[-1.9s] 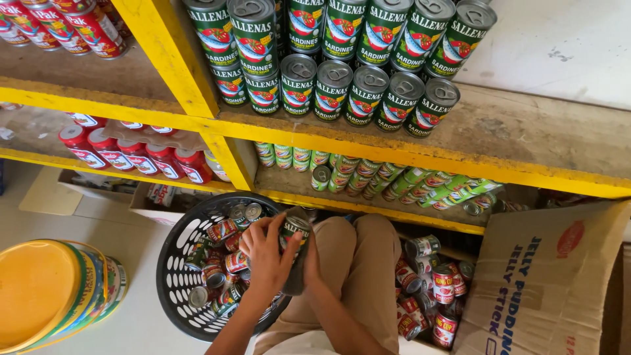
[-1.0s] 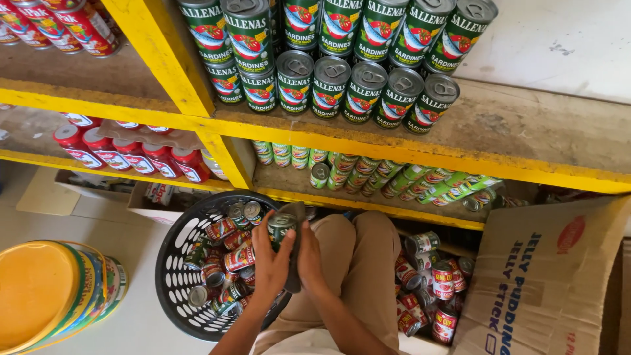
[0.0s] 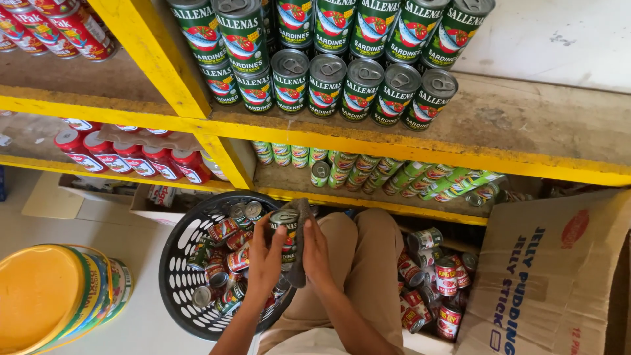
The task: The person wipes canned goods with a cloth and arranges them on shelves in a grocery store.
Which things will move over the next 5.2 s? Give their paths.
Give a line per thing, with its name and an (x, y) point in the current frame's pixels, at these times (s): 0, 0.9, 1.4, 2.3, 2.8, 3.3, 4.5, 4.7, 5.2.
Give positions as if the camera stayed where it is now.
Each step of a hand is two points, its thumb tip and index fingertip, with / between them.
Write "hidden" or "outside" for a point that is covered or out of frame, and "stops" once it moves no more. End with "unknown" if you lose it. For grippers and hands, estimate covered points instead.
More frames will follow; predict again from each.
green Sallenas sardine can: (285, 237) (268, 227) (259, 215) (249, 223) (242, 227) (236, 227) (238, 228) (232, 232) (219, 235)
gray wiping cloth: (299, 247) (289, 246) (283, 261) (276, 263) (267, 270) (265, 272) (268, 275) (265, 275) (260, 248)
left hand: (282, 228)/(277, 214) (258, 221)/(253, 211) (237, 209)/(238, 209) (235, 219)/(230, 210) (234, 223)/(225, 214) (231, 223)/(216, 216) (238, 224)/(223, 218) (232, 226)/(214, 224) (226, 231)/(204, 231)
right hand: (310, 222)/(301, 210) (307, 223)/(300, 219) (284, 242)/(282, 236) (279, 233)/(276, 230) (267, 241)/(265, 236) (266, 242)/(262, 240) (265, 246)/(259, 243) (262, 249)/(259, 246) (259, 264)/(257, 243)

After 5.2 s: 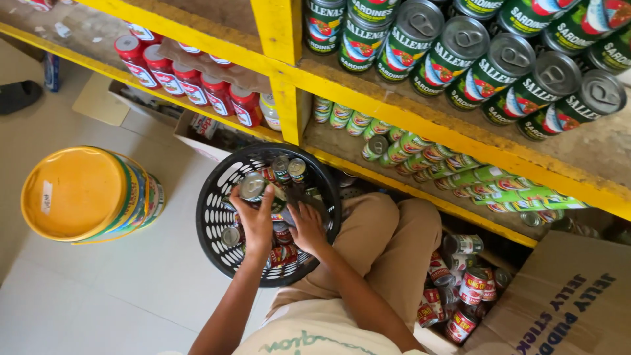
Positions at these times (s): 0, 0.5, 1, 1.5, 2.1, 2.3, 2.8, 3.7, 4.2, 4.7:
green Sallenas sardine can: (260, 191) (278, 188) (338, 179) (426, 60) outside outside outside (438, 3) stops
left hand: (269, 189)/(245, 183) (294, 189)/(265, 177) (365, 192)/(320, 159) (470, 94)/outside outside outside (463, 1)/outside (461, 8)/outside (459, 13)/outside (460, 14)/outside
right hand: (288, 225)/(290, 204) (308, 209)/(313, 187) (341, 206)/(359, 168) (408, 115)/(444, 79) (414, 26)/outside (407, 31)/(458, 7) (404, 34)/(456, 13) (402, 40)/(455, 14) (402, 42)/(452, 15) (403, 43)/(448, 6)

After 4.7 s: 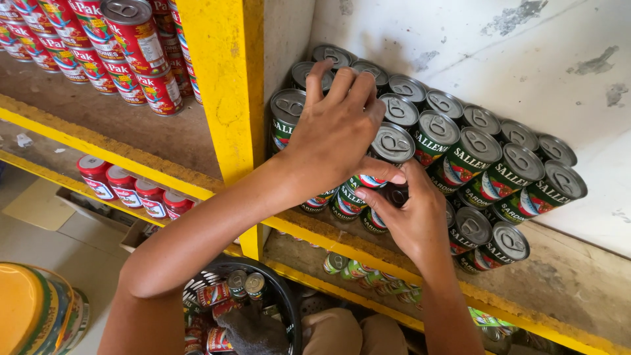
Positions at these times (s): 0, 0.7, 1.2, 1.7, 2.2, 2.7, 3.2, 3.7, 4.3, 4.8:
green Sallenas sardine can: (186, 313) (186, 313) (186, 313) (186, 313) (186, 313) (186, 313) (186, 313) (204, 282) (203, 283) (242, 306)
gray wiping cloth: (252, 329) (252, 329) (252, 329) (252, 329) (252, 329) (252, 294) (253, 292) (277, 282) (269, 285) (261, 288)
left hand: (397, 183)/(369, 113) (401, 182)/(369, 112) (401, 182)/(369, 112) (396, 164)/(374, 99) (272, 283)/(264, 267) (250, 341)/(241, 329) (240, 319)/(230, 306) (209, 277)/(204, 262) (201, 277)/(196, 266) (227, 292)/(239, 293)
right hand: (357, 192)/(389, 170) (359, 194)/(390, 171) (358, 193)/(391, 173) (368, 194)/(403, 158) (315, 284)/(318, 267) (254, 304)/(259, 285) (269, 300)/(265, 282) (294, 279)/(290, 267) (282, 286)/(269, 285) (252, 302)/(252, 299)

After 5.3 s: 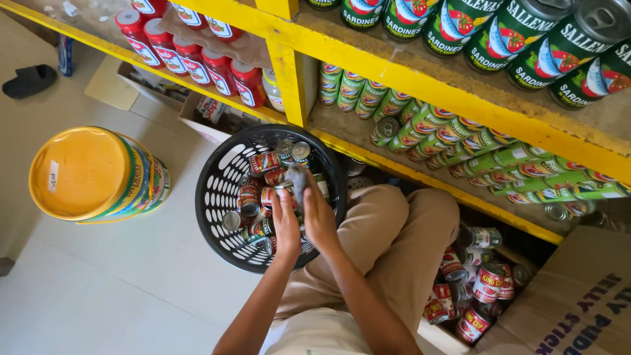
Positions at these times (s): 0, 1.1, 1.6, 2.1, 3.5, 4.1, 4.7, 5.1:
green Sallenas sardine can: (287, 193) (288, 184) (300, 200) (294, 185) (294, 194) (289, 183) (292, 184) (312, 198)
gray wiping cloth: (300, 185) (303, 211) (315, 221) (303, 191) (311, 218) (300, 200) (304, 198) (315, 234)
left hand: (282, 193)/(283, 185) (287, 186)/(281, 172) (283, 190)/(291, 175) (284, 187)/(282, 179) (302, 198)/(286, 184) (287, 185)/(284, 181) (292, 188)/(287, 183) (316, 195)/(300, 177)
right hand: (311, 189)/(307, 171) (314, 176)/(309, 160) (319, 168)/(304, 167) (302, 192)/(308, 168) (322, 184)/(304, 170) (299, 197)/(308, 171) (307, 202)/(312, 177) (337, 183)/(311, 177)

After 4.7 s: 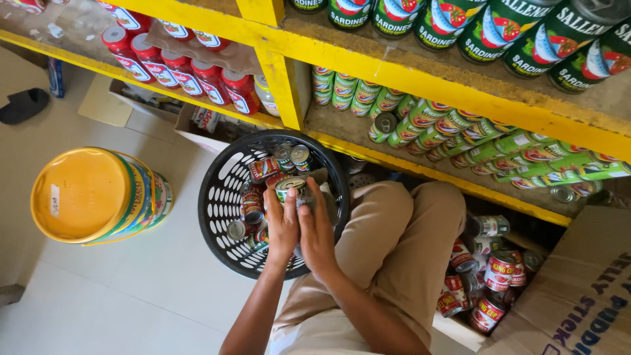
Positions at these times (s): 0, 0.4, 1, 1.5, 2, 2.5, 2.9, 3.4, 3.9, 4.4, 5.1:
green Sallenas sardine can: (292, 189) (314, 201) (305, 197) (294, 187) (309, 201) (295, 189) (301, 199) (292, 202) (283, 193) (283, 189) (294, 199)
gray wiping cloth: (306, 202) (319, 236) (318, 232) (303, 206) (320, 234) (313, 196) (313, 227) (315, 225) (311, 240) (309, 240) (327, 212)
left hand: (293, 192)/(287, 188) (317, 197)/(299, 181) (310, 194)/(297, 182) (291, 190)/(284, 186) (304, 200)/(292, 185) (298, 191)/(290, 180) (288, 194)/(296, 182) (299, 203)/(287, 183) (278, 193)/(272, 174) (275, 188)/(274, 173) (311, 205)/(286, 179)
right hand: (308, 206)/(312, 180) (337, 184)/(311, 180) (332, 178)/(315, 175) (311, 196)/(310, 176) (334, 179)/(309, 177) (317, 195)/(313, 177) (324, 188)/(313, 171) (320, 183)/(301, 180) (318, 203)/(311, 200) (315, 203)/(313, 203) (335, 190)/(336, 185)

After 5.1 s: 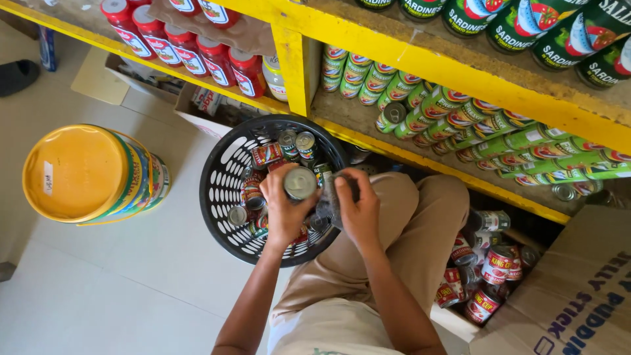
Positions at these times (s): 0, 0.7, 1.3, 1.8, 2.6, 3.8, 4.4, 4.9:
green Sallenas sardine can: (300, 187) (310, 194) (311, 193) (307, 188) (312, 194) (308, 193) (292, 207) (285, 209)
gray wiping cloth: (333, 201) (328, 201) (330, 201) (319, 214) (333, 210) (321, 213) (362, 186) (303, 215)
left hand: (317, 193)/(292, 166) (311, 212)/(311, 175) (312, 210)/(310, 174) (303, 201)/(300, 169) (313, 207)/(310, 174) (310, 202)/(301, 173) (306, 205)/(285, 181) (297, 210)/(286, 187)
right hand: (342, 179)/(343, 174) (320, 183)/(327, 177) (317, 184)/(322, 174) (304, 204)/(310, 193) (319, 198)/(323, 188) (313, 192)/(318, 181) (395, 189)/(397, 178) (294, 228)/(293, 189)

